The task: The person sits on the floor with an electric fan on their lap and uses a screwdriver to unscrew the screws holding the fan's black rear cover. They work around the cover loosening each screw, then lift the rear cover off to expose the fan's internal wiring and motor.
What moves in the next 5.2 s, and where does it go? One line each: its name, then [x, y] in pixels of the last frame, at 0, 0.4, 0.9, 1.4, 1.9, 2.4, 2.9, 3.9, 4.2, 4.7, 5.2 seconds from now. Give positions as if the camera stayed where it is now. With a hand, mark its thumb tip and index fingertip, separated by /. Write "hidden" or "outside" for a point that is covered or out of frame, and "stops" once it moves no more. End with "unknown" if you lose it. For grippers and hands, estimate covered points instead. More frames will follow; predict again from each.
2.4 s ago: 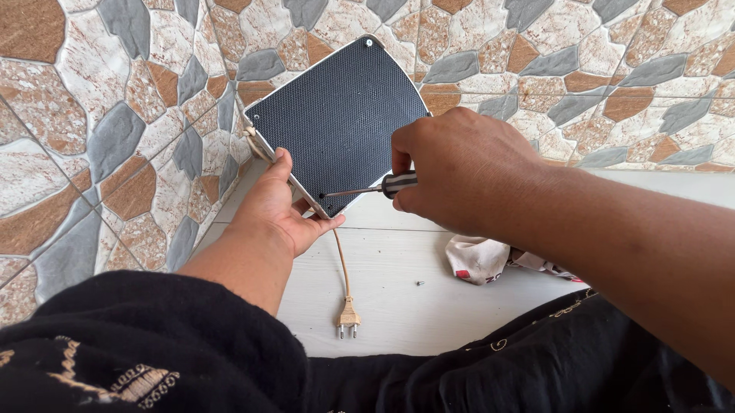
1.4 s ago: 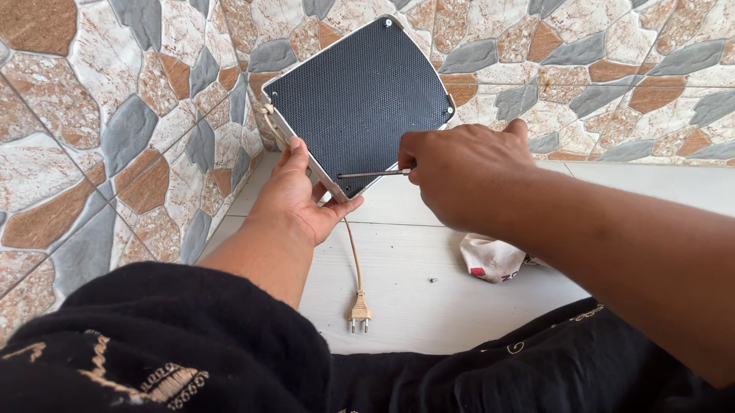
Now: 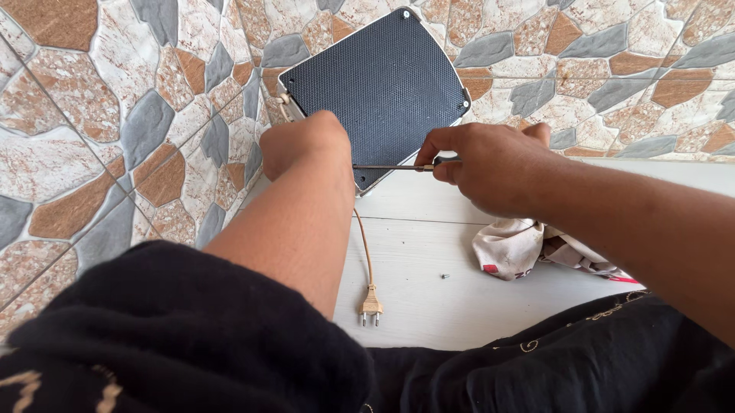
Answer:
screwdriver with black and grey handle: [432, 168] [425, 158] [427, 156] [477, 156] [486, 116] [495, 95] [482, 110] [437, 120] [433, 124] [422, 111] [423, 111]
black textured cover plate: [376, 98] [369, 95] [364, 100] [358, 111] [342, 116] [339, 120] [332, 130] [327, 147] [324, 153] [315, 148] [320, 146]
white electric fan with green blades: [367, 106] [363, 105] [360, 105] [353, 115] [340, 118] [339, 122] [332, 130] [327, 147] [324, 153] [315, 148] [320, 146]
left hand: [323, 136]/[313, 139] [316, 142]/[307, 147] [315, 137]/[307, 146] [304, 151]/[301, 155] [284, 153]/[283, 155] [283, 160]/[277, 159] [276, 172]/[268, 165] [268, 196]/[256, 190] [266, 202]/[259, 196] [262, 201]/[264, 197] [263, 198]/[269, 197]
right hand: [432, 170]/[426, 174] [426, 165]/[415, 169] [438, 165]/[430, 164] [465, 120]/[454, 135] [484, 120]/[484, 118] [509, 101]/[498, 98] [507, 109]/[490, 115] [409, 145]/[416, 140] [405, 145]/[413, 148] [398, 138]/[407, 136] [399, 137]/[410, 127]

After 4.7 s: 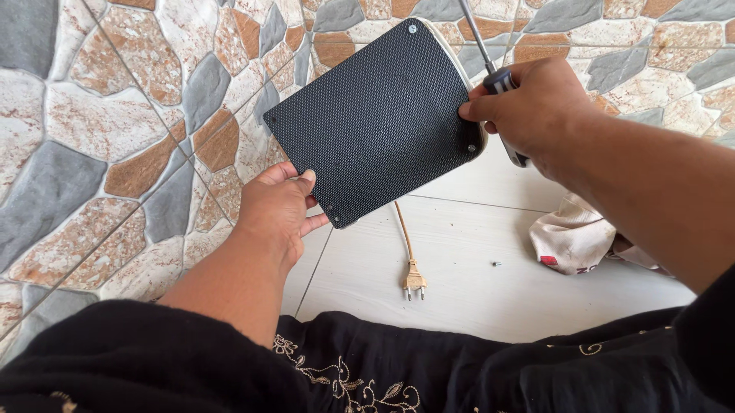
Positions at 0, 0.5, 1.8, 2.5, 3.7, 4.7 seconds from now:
screwdriver with black and grey handle: [497, 83] [499, 83] [500, 80] [509, 91] [535, 92] [555, 65]
black textured cover plate: [373, 122] [379, 119] [386, 124] [394, 129] [416, 131] [425, 128]
white electric fan with green blades: [373, 122] [379, 119] [386, 124] [394, 129] [411, 123] [420, 119]
left hand: [315, 175]/[317, 171] [316, 172]/[322, 171] [332, 180]/[335, 183] [335, 179]/[338, 188] [361, 169]/[359, 175] [372, 163]/[356, 162]
right hand: [466, 113]/[476, 111] [468, 112]/[481, 101] [475, 110]/[483, 83] [474, 118]/[498, 114] [539, 112]/[544, 100] [549, 75]/[561, 101]

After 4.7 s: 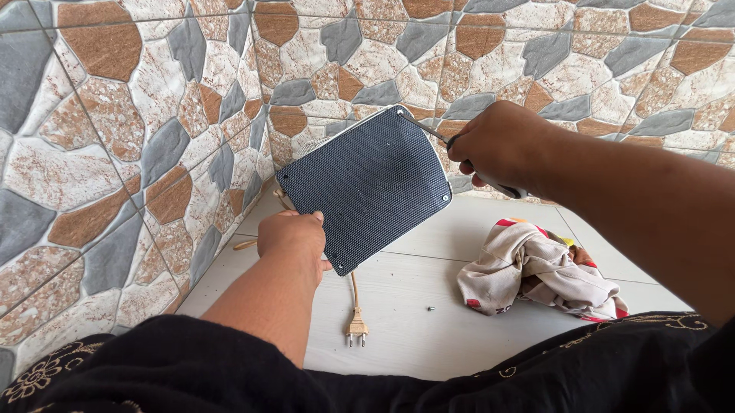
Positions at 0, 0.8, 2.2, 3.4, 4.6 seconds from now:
screwdriver with black and grey handle: [455, 146] [479, 140] [474, 104] [489, 160] [451, 179]
left hand: [319, 216]/[304, 216] [322, 217]/[306, 217] [328, 220]/[316, 226] [319, 227]/[314, 232] [305, 231]/[299, 241]
right hand: [451, 152]/[462, 171] [446, 126]/[458, 138] [494, 122]/[492, 85] [495, 189]/[506, 170] [434, 203]/[441, 211]

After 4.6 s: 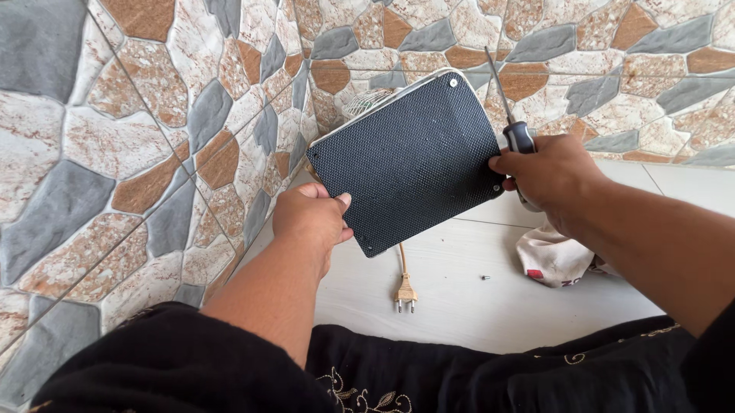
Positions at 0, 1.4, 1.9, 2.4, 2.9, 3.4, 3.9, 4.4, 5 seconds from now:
screwdriver with black and grey handle: [517, 135] [628, 183] [616, 165] [614, 165] [620, 146] [625, 146] [621, 160] [620, 162] [548, 121]
black textured cover plate: [407, 162] [424, 132] [426, 129] [433, 131] [436, 129] [439, 130] [439, 130] [434, 133] [414, 145]
white electric fan with green blades: [397, 149] [434, 135] [435, 131] [440, 134] [444, 132] [447, 132] [448, 132] [442, 136] [413, 142]
left hand: [349, 197]/[343, 208] [377, 165]/[368, 165] [374, 153]/[360, 166] [381, 157]/[371, 163] [388, 163]/[378, 163] [390, 163]/[379, 164] [386, 162]/[378, 167] [381, 167]/[372, 169] [354, 181]/[344, 176]
right hand: [495, 164]/[502, 173] [641, 173]/[634, 196] [634, 154]/[624, 185] [627, 145]/[606, 176] [619, 158]/[644, 141] [640, 171]/[637, 134] [655, 176]/[630, 144] [640, 188]/[632, 139] [519, 147]/[529, 140]

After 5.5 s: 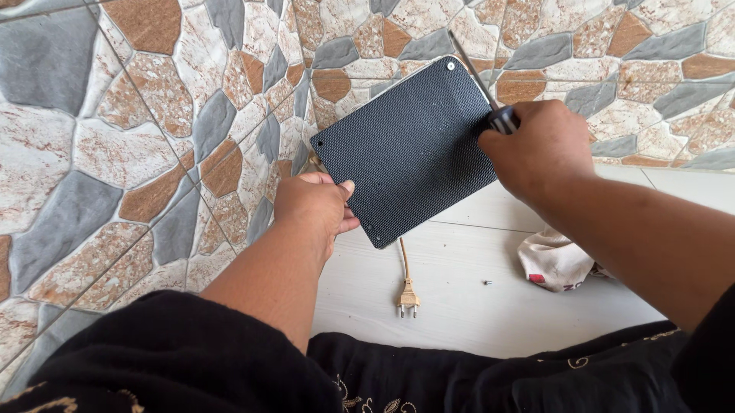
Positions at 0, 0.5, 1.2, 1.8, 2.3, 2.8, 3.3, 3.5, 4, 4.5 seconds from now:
screwdriver with black and grey handle: [502, 119] [519, 114] [497, 149] [476, 192] [518, 193] [631, 185] [630, 221] [638, 224] [628, 216] [559, 235]
black textured cover plate: [404, 151] [408, 153] [388, 183] [367, 215] [396, 230] [456, 214] [506, 234] [521, 247] [539, 222] [508, 219]
white electric fan with green blades: [399, 146] [402, 148] [382, 166] [376, 202] stops
left hand: [351, 186]/[343, 183] [350, 189]/[343, 188] [329, 221]/[323, 220] [313, 249]/[310, 248] [329, 256]/[332, 255] [412, 250]/[401, 232] [445, 253]/[448, 245] [457, 235]/[441, 216] [486, 216]/[476, 189] [504, 226]/[466, 202]
right hand: [490, 138]/[504, 151] [488, 130]/[499, 139] [468, 165]/[474, 171] [450, 212]/[455, 213] [491, 211]/[494, 211] [577, 183]/[587, 192] [585, 222]/[589, 220] [595, 231]/[597, 226] [593, 230]/[597, 221] [540, 249]/[535, 236]

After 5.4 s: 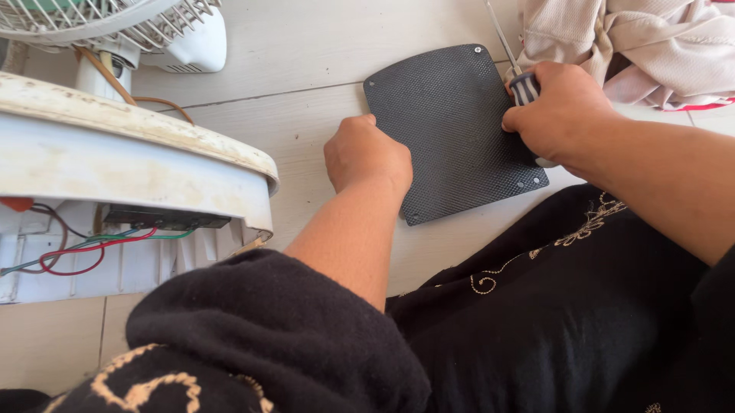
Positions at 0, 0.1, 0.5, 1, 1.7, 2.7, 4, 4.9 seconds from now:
screwdriver with black and grey handle: [523, 87] [519, 91] [512, 97] [477, 89] [341, 194] [337, 201] [306, 290] [306, 290]
white electric fan with green blades: [121, 149] [121, 149] [121, 149] [121, 149] [121, 149] [121, 149] [117, 130] [53, 129]
left hand: [384, 152]/[367, 122] [383, 151]/[367, 121] [384, 149]/[376, 131] [435, 95]/[425, 117] [352, 196]/[348, 200] [354, 202]/[347, 206] [48, 220]/[31, 212] outside
right hand: [505, 124]/[519, 96] [503, 128]/[522, 96] [503, 130]/[523, 89] [466, 115]/[503, 76] [354, 216]/[369, 188] [355, 216]/[365, 188] [225, 182]/[228, 86] [226, 79]/outside

